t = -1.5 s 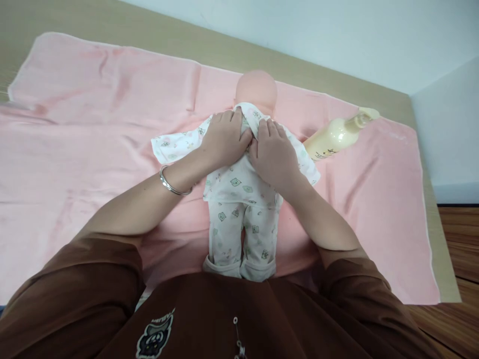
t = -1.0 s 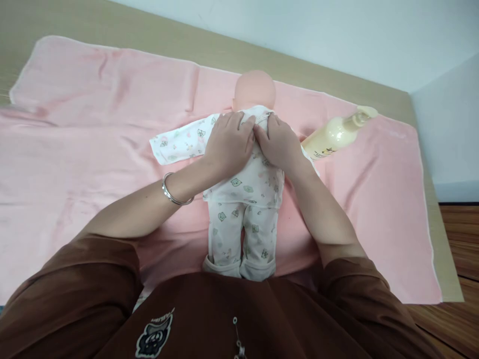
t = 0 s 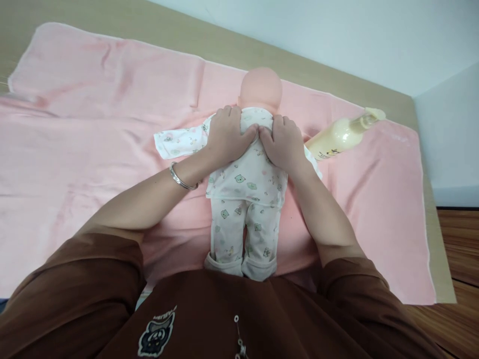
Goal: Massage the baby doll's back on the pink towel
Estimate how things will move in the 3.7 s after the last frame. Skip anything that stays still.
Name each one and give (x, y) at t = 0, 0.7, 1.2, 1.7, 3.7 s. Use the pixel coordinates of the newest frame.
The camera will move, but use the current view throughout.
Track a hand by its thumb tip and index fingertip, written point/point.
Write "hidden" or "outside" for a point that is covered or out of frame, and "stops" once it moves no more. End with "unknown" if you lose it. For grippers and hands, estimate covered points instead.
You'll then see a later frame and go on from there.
left hand: (255, 125)/(245, 121) (252, 124)/(245, 117) (248, 120)/(247, 116) (251, 121)/(251, 119) (345, 48)/(370, 83)
right hand: (261, 126)/(268, 128) (258, 133)/(266, 125) (253, 142)/(254, 118) (255, 142)/(251, 108) (373, 63)/(334, 91)

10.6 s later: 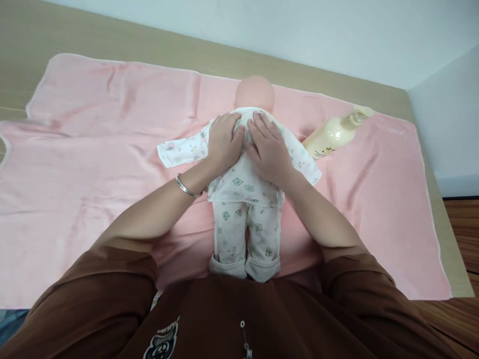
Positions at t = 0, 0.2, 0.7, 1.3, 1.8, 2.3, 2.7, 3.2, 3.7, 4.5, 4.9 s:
left hand: (239, 127)/(244, 119) (238, 128)/(243, 119) (243, 126)/(243, 123) (248, 137)/(251, 132) (251, 133)/(247, 129) (243, 130)/(247, 141) (245, 128)/(243, 125) (246, 128)/(242, 123) (244, 129)/(237, 122) (244, 126)/(243, 128) (250, 136)/(254, 138)
right hand: (250, 145)/(248, 122) (256, 134)/(266, 115) (258, 134)/(264, 116) (255, 142)/(266, 124) (260, 131)/(267, 118) (253, 143)/(262, 122) (259, 132)/(260, 129) (259, 128)/(264, 130) (258, 126)/(265, 129) (251, 147)/(255, 127) (262, 126)/(265, 126)

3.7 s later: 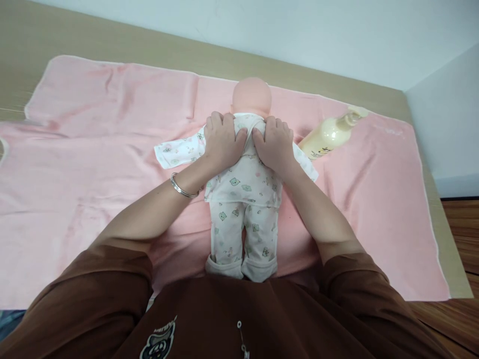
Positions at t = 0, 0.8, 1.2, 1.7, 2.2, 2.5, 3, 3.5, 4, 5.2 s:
left hand: (241, 130)/(235, 123) (240, 126)/(240, 128) (247, 136)/(251, 138) (241, 129)/(245, 128) (239, 128)/(244, 130) (244, 127)/(239, 127) (246, 127)/(238, 127) (248, 137)/(247, 130) (238, 129)/(240, 135) (244, 131)/(240, 127)
right hand: (255, 126)/(262, 129) (248, 148)/(252, 128) (259, 126)/(262, 127) (252, 136)/(258, 127) (248, 146)/(259, 124) (252, 134)/(258, 129) (253, 128)/(262, 130) (254, 128)/(263, 131) (246, 149)/(256, 125) (253, 137)/(257, 131)

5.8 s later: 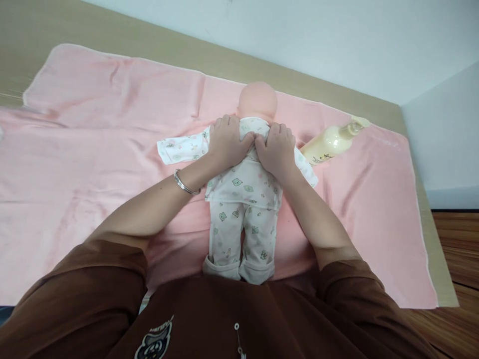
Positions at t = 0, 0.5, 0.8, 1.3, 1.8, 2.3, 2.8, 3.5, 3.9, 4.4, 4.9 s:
left hand: (249, 132)/(241, 130) (250, 135)/(244, 131) (250, 142)/(253, 138) (249, 134)/(246, 130) (244, 129)/(248, 134) (249, 140)/(250, 137) (244, 133)/(243, 139) (246, 131)/(241, 132) (245, 130)/(240, 129) (244, 131)/(240, 129) (248, 138)/(249, 139)
right hand: (259, 135)/(266, 133) (260, 135)/(266, 132) (258, 135)/(267, 133) (258, 140)/(265, 125) (252, 149)/(263, 127) (259, 134)/(268, 126) (251, 148)/(261, 130) (257, 134)/(267, 134) stops

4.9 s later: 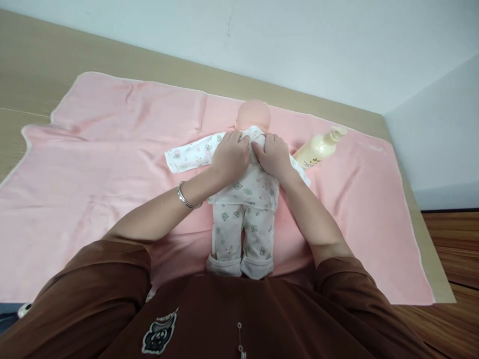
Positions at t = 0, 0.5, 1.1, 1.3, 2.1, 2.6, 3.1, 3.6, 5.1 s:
left hand: (245, 146)/(246, 147) (244, 137)/(241, 141) (245, 147)/(247, 147) (244, 143)/(243, 143) (242, 141)/(242, 145) (246, 142)/(241, 138) (245, 141)/(239, 138) (245, 139)/(239, 137) (245, 147)/(249, 149)
right hand: (252, 142)/(262, 141) (250, 155)/(257, 138) (256, 145)/(266, 132) (251, 154)/(260, 137) (252, 151)/(259, 139) (254, 142)/(260, 142) (254, 140)/(263, 142) (254, 139)/(263, 141) (254, 144)/(260, 139)

